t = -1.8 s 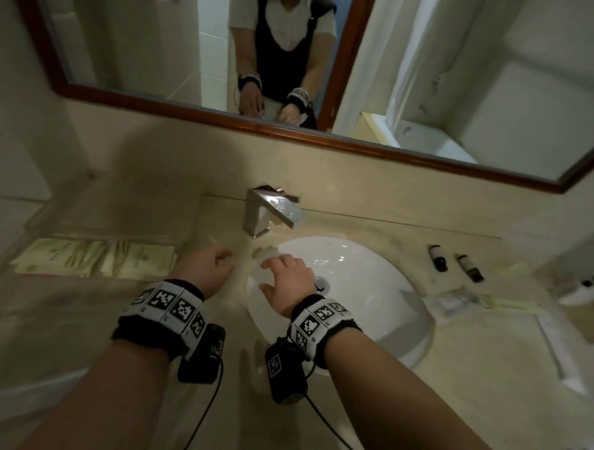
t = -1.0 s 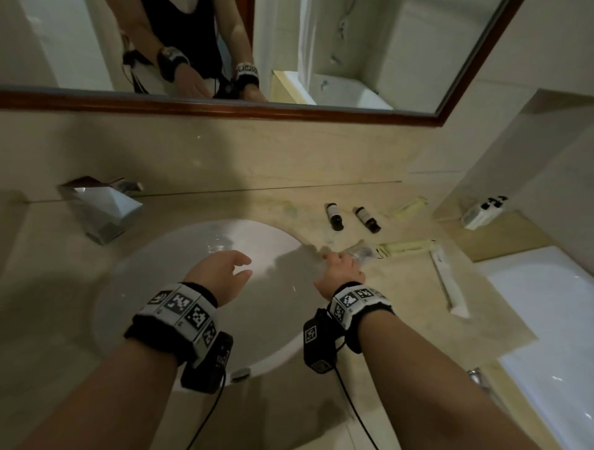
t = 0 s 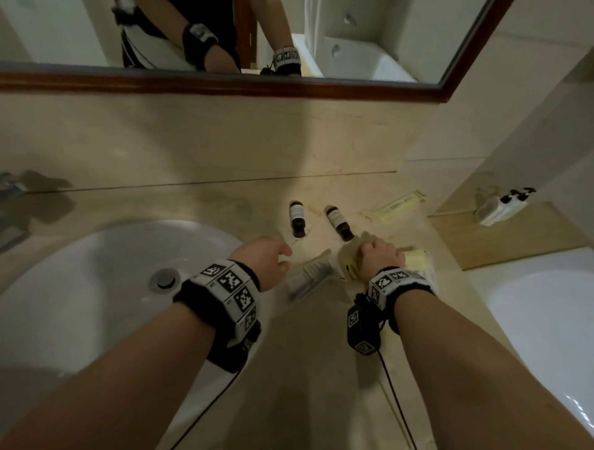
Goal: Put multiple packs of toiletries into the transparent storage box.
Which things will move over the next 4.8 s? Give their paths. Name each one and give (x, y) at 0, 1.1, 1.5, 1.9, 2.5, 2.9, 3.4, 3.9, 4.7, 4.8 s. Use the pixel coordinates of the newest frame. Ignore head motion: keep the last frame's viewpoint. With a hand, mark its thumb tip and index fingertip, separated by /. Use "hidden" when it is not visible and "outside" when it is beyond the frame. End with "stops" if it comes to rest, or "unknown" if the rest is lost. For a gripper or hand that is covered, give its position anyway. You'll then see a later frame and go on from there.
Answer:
long yellow toiletry packet: (408, 261) (138, 294) outside outside outside outside outside outside stops
left hand: (291, 258)/(290, 249) (91, 277)/(74, 303) outside outside outside outside outside outside (130, 265)/(142, 253) (165, 261)/(175, 249)
right hand: (362, 266)/(364, 248) (206, 269)/(214, 259) outside outside outside outside outside outside (216, 245)/(205, 244) (249, 241)/(239, 240)

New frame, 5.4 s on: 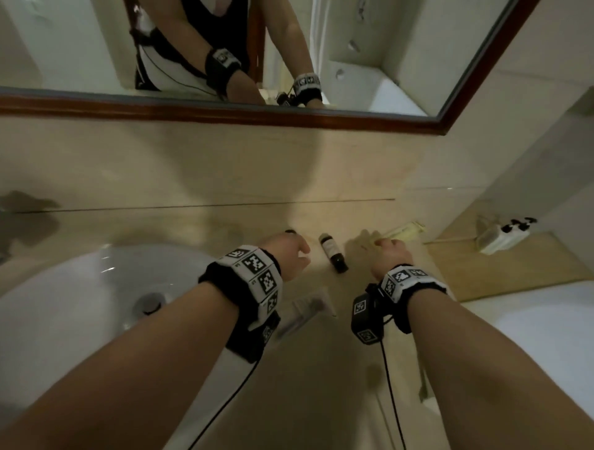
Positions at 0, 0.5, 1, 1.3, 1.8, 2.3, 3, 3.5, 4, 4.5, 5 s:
long yellow toiletry packet: (400, 234) (402, 232) (393, 227) (402, 232) (366, 212) (238, 233) outside outside outside outside outside
left hand: (310, 258)/(307, 249) (330, 244)/(326, 240) (325, 247)/(322, 244) (325, 254)/(322, 246) (298, 243)/(278, 212) (144, 238)/(143, 236) outside outside outside outside outside
right hand: (381, 262)/(380, 243) (369, 256)/(374, 235) (385, 252)/(387, 244) (410, 256)/(416, 245) (408, 244)/(405, 231) (272, 242)/(281, 224) outside outside outside outside outside

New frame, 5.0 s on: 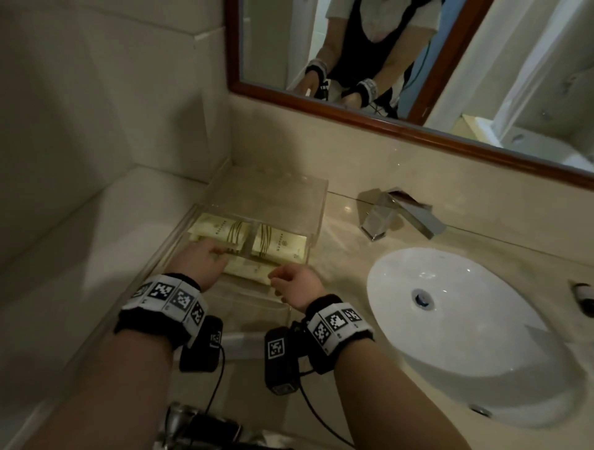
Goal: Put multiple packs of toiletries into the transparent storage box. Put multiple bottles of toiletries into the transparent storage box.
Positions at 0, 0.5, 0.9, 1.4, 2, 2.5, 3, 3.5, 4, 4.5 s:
long white wrapped packet: (238, 345) (238, 345) (213, 357) (202, 357) (223, 291) (217, 334) (286, 356) stops
left hand: (225, 254)/(222, 249) (201, 310)/(194, 300) (185, 336)/(161, 324) (172, 341)/(158, 328) (190, 277)/(186, 263) (187, 311)/(161, 303) (272, 284)/(252, 271) (503, 301)/(478, 279) (570, 329)/(548, 309) (561, 337)/(539, 322)
right hand: (272, 277)/(266, 277) (257, 333)/(253, 324) (259, 346)/(250, 323) (260, 340)/(250, 336) (266, 293)/(265, 288) (256, 332)/(249, 328) (314, 327)/(308, 319) (493, 340)/(485, 336) (577, 375)/outside (592, 358)/(592, 348)

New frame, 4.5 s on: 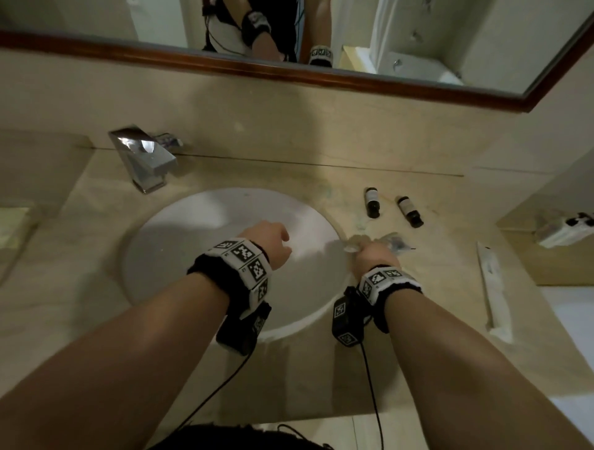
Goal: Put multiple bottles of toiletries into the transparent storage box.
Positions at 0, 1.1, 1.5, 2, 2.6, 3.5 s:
translucent razor packet: (382, 244) (114, 187) outside outside outside outside
left hand: (290, 244)/(285, 235) (75, 194)/(70, 178) outside outside outside outside
right hand: (358, 254)/(368, 244) (137, 189)/(164, 167) outside outside outside outside

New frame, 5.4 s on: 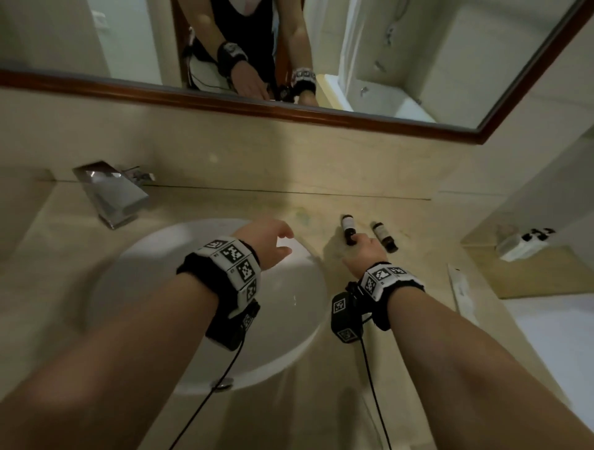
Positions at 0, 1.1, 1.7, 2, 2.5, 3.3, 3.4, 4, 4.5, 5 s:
small dark bottle with white label: (348, 229) (296, 225) (127, 265) (2, 284) outside outside stops
left hand: (290, 244)/(291, 232) (266, 235)/(261, 210) (112, 276)/(124, 257) outside outside outside outside outside (105, 269)/(115, 254) (291, 259)/(292, 245)
right hand: (343, 256)/(351, 238) (300, 236)/(303, 233) (131, 274)/(140, 270) (10, 296)/(27, 284) outside outside outside outside (130, 256)/(145, 227) (325, 262)/(338, 238)

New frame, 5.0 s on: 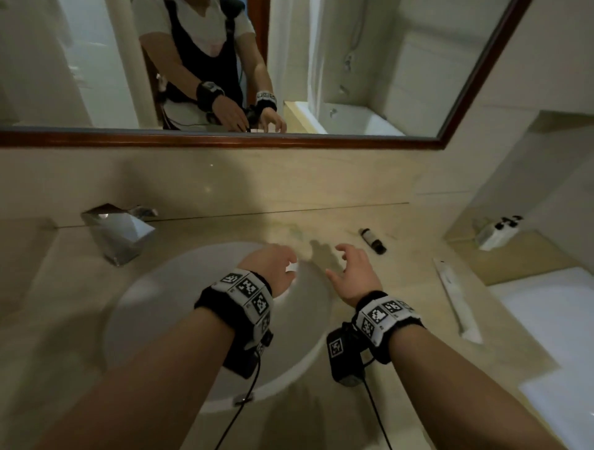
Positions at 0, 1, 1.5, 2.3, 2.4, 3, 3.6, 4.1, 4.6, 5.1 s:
small dark bottle with cream label: (372, 240) (360, 241) (327, 233) (226, 250) (190, 260) outside outside outside outside outside
left hand: (294, 268)/(293, 257) (303, 253)/(299, 251) (293, 246)/(284, 241) (220, 256)/(219, 238) (181, 266)/(181, 250) outside outside outside outside outside
right hand: (324, 268)/(332, 245) (367, 246)/(369, 238) (329, 239)/(331, 228) (228, 259)/(227, 237) (189, 271)/(191, 248) outside outside outside outside outside

